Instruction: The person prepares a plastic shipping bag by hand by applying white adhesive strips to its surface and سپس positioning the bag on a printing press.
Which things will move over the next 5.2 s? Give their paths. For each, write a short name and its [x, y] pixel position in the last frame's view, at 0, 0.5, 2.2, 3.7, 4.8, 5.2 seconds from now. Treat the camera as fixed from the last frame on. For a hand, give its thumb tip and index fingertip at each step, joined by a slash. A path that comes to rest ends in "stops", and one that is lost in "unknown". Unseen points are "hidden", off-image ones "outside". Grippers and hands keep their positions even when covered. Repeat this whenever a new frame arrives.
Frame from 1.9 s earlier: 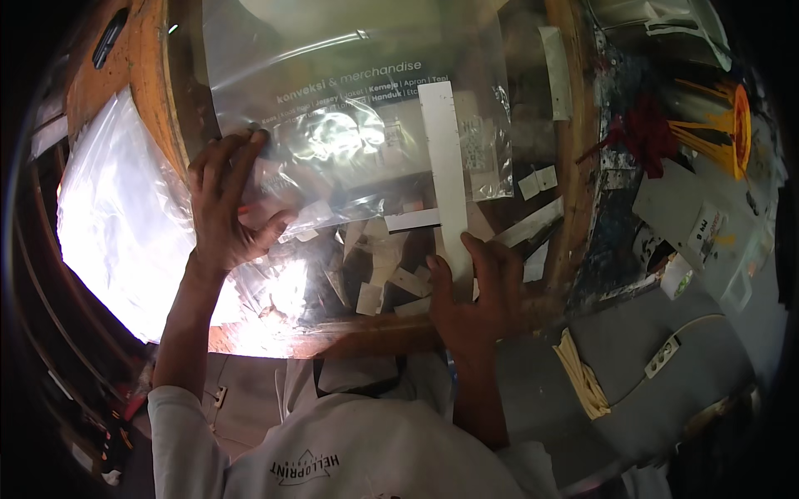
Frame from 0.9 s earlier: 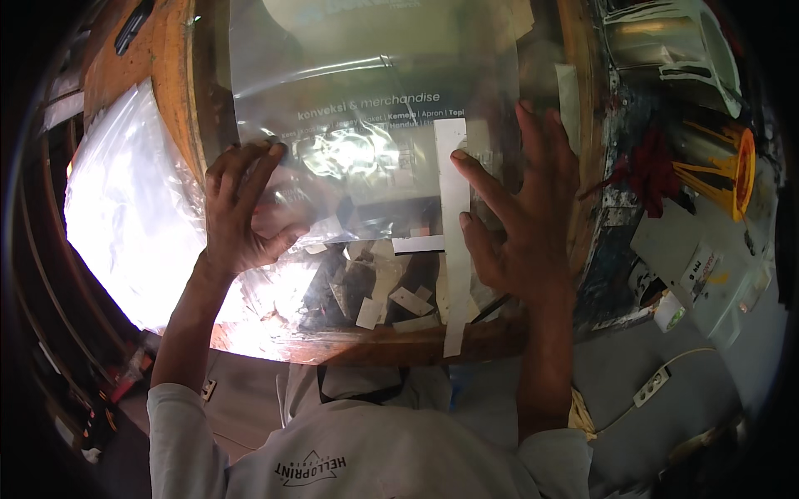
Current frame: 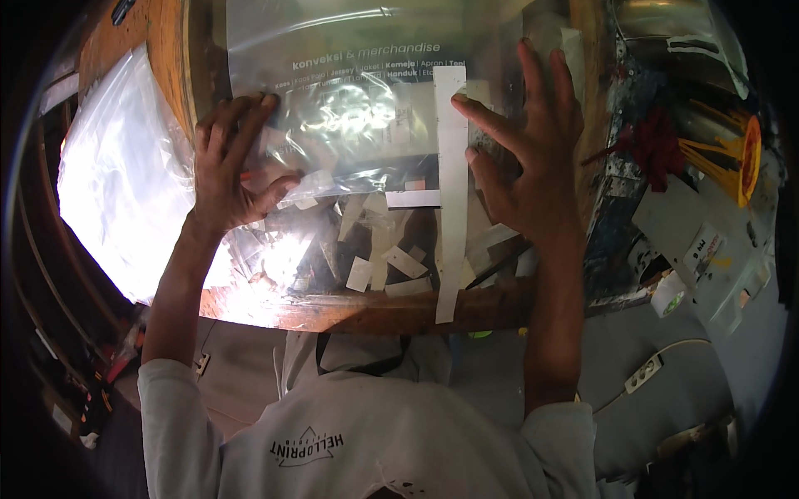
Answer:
left hand: [301, 180]/[269, 98] [297, 171]/[270, 93] [298, 173]/[273, 97] [300, 179]/[272, 100] [199, 170]/[177, 92] [187, 149]/[165, 122]

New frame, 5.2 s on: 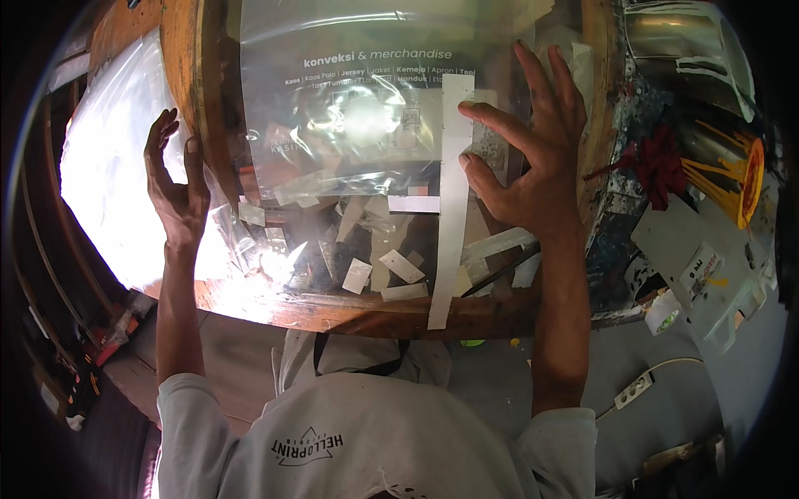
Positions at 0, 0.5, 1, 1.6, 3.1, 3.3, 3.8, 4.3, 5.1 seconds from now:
long white paper strip: [453, 201] [454, 201] [455, 203] [454, 208] [503, 221] [535, 236] [535, 244] stops
black pen: [502, 272] [502, 272] [502, 272] [519, 256] [499, 280] [530, 290] [408, 294] [390, 246] [479, 235]
printed translucent plastic bag: [378, 72] [378, 72] [378, 72] [378, 72] [377, 79] [377, 78] [378, 83] [380, 85] [382, 89]
left hand: [192, 140]/[172, 111] [444, 189]/[446, 111] [454, 192]/[448, 113] [456, 207]/[451, 111] [398, 146]/[455, 95] [398, 147]/[448, 104] [401, 150]/[445, 101] [404, 152]/[446, 101] [417, 159]/[443, 100]
right hand: [479, 155]/[469, 118] [480, 157]/[470, 116] [489, 155]/[491, 106] [514, 253]/[523, 267] [483, 272]/[507, 254] [511, 276]/[533, 265] [421, 261]/[423, 236] [398, 218]/[403, 202] [483, 206]/[489, 190]

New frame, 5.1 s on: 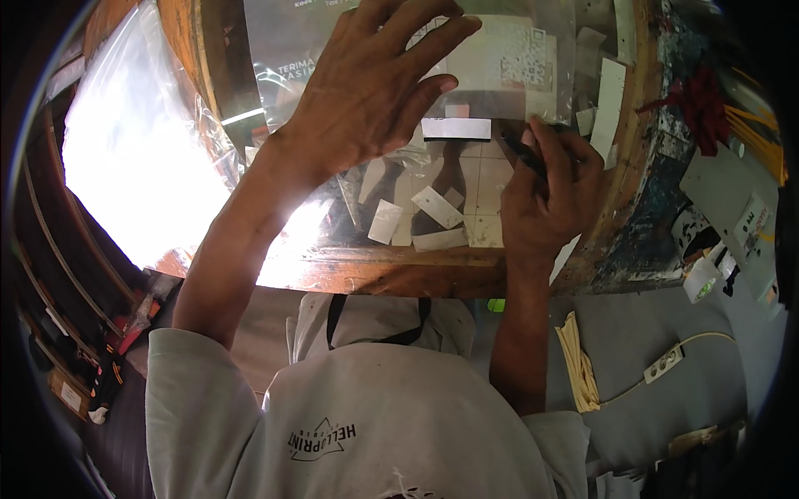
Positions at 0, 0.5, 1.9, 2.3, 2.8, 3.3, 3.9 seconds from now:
long white paper strip: [601, 147] [601, 147] [611, 188] stops
black pen: [532, 162] [533, 160] [607, 243] [593, 261] [463, 205] [447, 201] [476, 203]
left hand: [451, 80]/[477, 15] [451, 81]/[474, 21] [407, 115]/[391, 51] [405, 177]/[411, 145] [437, 190]/[425, 137] [429, 171]/[416, 145] [445, 167]/[411, 140]
right hand: [528, 138]/[535, 118] [527, 137]/[535, 119] [592, 199]/[620, 185] [577, 225]/[603, 209] [482, 196]/[480, 150] [466, 182]/[458, 139] [490, 190]/[485, 142]

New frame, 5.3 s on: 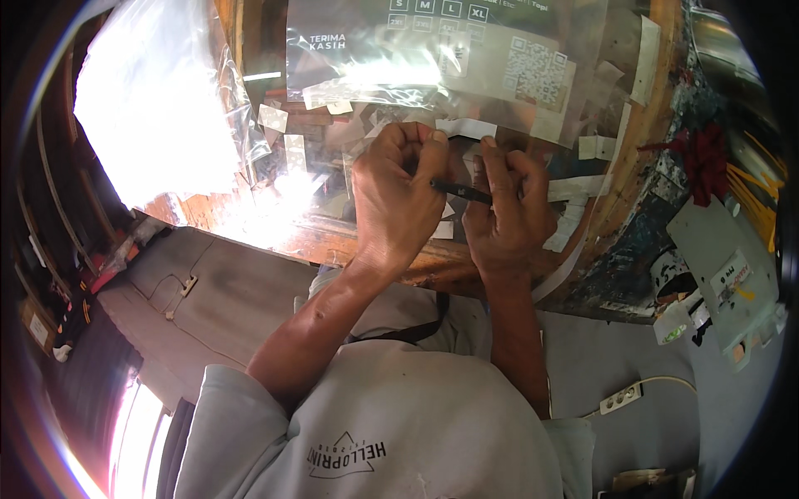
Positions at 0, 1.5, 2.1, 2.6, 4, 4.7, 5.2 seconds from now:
black pen: [471, 195] [471, 187] [470, 184] [469, 185] [540, 180] [539, 179] [600, 251]
left hand: [438, 132]/[437, 141] [438, 124]/[433, 147] [443, 121]/[434, 144] [443, 120]/[434, 142] [430, 111]/[369, 33] [433, 121]/[363, 30] [435, 143]/[347, 38]
right hand: [492, 180]/[486, 141] [485, 176]/[489, 135] [486, 175]/[490, 135] [486, 175]/[490, 135] [544, 159]/[557, 136] [541, 157]/[554, 136] [585, 223]/[616, 223]

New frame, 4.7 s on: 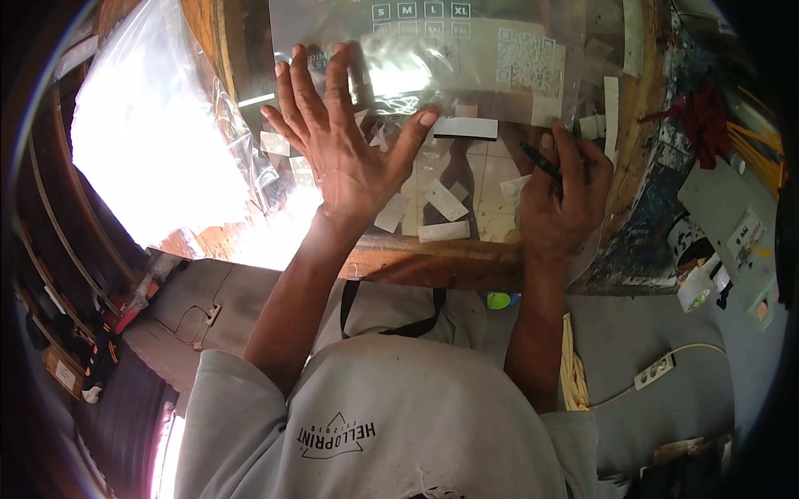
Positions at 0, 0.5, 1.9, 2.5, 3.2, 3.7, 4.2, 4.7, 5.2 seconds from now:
long white paper strip: [609, 160] [605, 186] [506, 130] [504, 125] [502, 126] stops
black pen: [546, 166] [616, 227] [553, 182] [544, 175] [604, 237] [585, 199] [578, 198] stops
left hand: [433, 124]/[349, 45] [438, 146]/[335, 56] [498, 85]/[509, 20] stops
right hand: [544, 144]/[554, 121] [596, 203]/[627, 199] [508, 174]/[514, 153] [502, 177]/[511, 152] [577, 210]/[571, 194] [549, 158]/[561, 151] [521, 146]/[539, 144] stops

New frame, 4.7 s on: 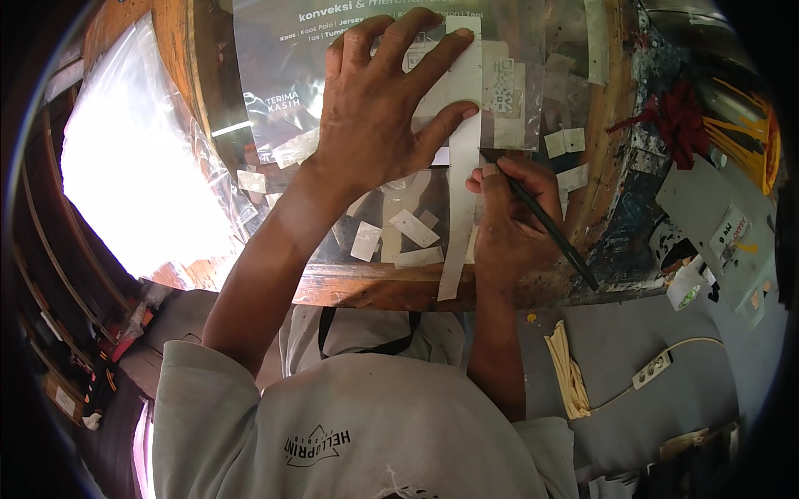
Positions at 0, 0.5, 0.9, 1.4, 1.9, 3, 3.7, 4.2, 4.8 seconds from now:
long white paper strip: [464, 158] [464, 159] [465, 158] [463, 158] [467, 150] [467, 150] [506, 207] [577, 237] [308, 173]
black pen: [542, 218] [541, 218] [544, 218] [600, 209] [591, 223] [591, 223] hidden hidden hidden
printed translucent plastic bag: [378, 29] [378, 29] [378, 29] [378, 29] [378, 29] [378, 29] [385, 31] [385, 29] [362, 24]
left hand: [469, 107]/[477, 43] [471, 108]/[478, 42] [471, 107]/[479, 41] [468, 106]/[474, 40] [467, 116]/[467, 43] [470, 117]/[467, 44] [478, 108]/[475, 32] [473, 80]/[477, 34] [215, 81]/[200, 11]
right hand: [485, 169]/[503, 164] [483, 170]/[502, 164] [492, 169]/[511, 164] [549, 217]/[572, 225] [446, 218]/[489, 185] [449, 218]/[488, 190] [498, 241]/[514, 234] [552, 312]/[571, 275] [326, 233]/[338, 213]

